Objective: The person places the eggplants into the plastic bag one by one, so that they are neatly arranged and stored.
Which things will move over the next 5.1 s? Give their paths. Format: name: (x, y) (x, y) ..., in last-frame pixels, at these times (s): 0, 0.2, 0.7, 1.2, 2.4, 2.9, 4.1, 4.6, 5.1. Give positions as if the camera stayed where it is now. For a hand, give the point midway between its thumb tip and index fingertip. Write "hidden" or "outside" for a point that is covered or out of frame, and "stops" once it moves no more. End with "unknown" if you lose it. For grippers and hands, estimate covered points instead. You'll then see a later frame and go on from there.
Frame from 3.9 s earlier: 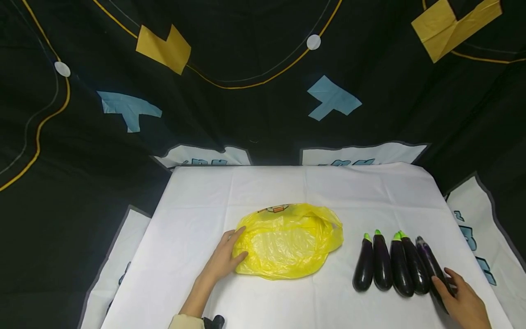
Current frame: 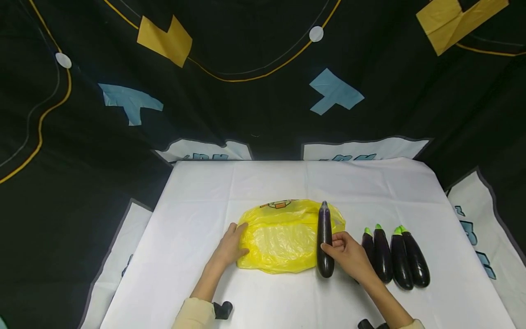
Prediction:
long eggplant with purple stem: (325, 240) (313, 239) (297, 238) (283, 243) (262, 242) stops
right hand: (319, 239) (308, 237) (291, 237) (277, 240) (256, 241) (254, 243) (253, 244) (255, 241) (261, 240)

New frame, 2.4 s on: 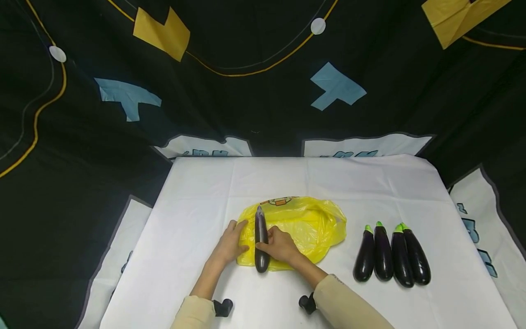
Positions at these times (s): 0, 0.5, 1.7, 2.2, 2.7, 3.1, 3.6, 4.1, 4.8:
right hand: (256, 239) (254, 241) (252, 241) (255, 239) (261, 238) (268, 237) (307, 234) (372, 242) (425, 253)

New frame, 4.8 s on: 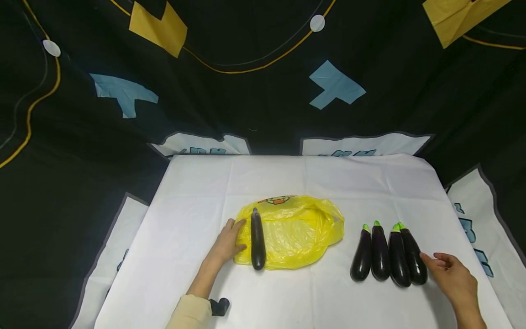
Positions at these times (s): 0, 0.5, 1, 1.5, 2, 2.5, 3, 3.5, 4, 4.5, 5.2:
right hand: (422, 253) (417, 256) (412, 258) (412, 258) (412, 258) (412, 258) (413, 259) (415, 259) (417, 260) (421, 260) (422, 259)

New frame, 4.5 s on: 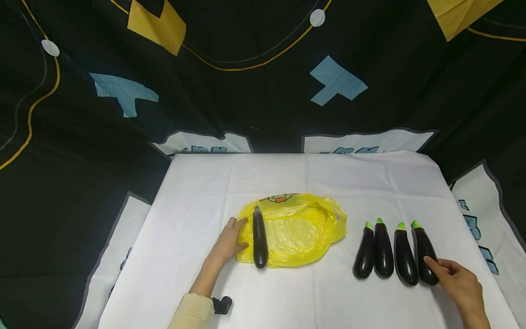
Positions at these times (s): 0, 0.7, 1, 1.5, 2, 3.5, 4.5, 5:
dark eggplant with green stem: (425, 254) (426, 252) (425, 251) (413, 245) (393, 234) (328, 225) (289, 228) (278, 231)
right hand: (425, 258) (426, 257) (425, 256) (413, 249) (393, 238) (325, 229) (285, 233) (275, 236)

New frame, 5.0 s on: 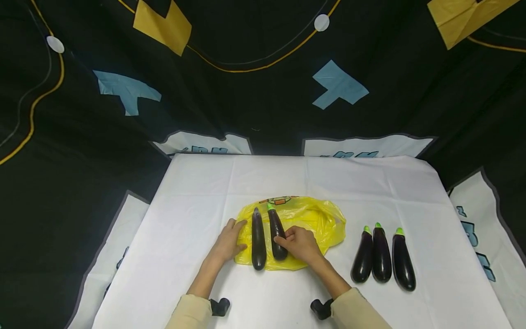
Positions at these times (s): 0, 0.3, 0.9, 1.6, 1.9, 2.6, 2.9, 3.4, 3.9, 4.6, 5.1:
dark eggplant with green stem: (277, 233) (274, 234) (271, 235) (269, 237) (268, 237) (265, 239) (266, 239) (269, 238) stops
right hand: (274, 237) (271, 238) (267, 240) (265, 243) (264, 243) (262, 244) (262, 243) (265, 241) (269, 240) (279, 235) (300, 233)

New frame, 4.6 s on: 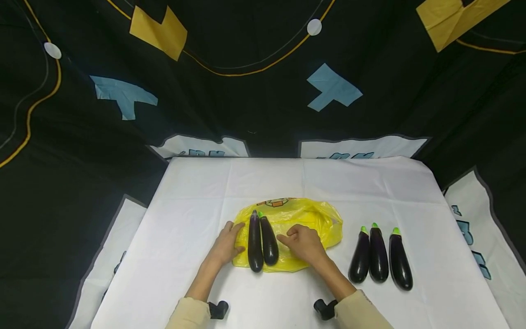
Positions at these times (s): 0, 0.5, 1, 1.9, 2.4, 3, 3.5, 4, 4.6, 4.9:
right hand: (276, 236) (297, 234) (348, 239) (404, 254) (397, 256) stops

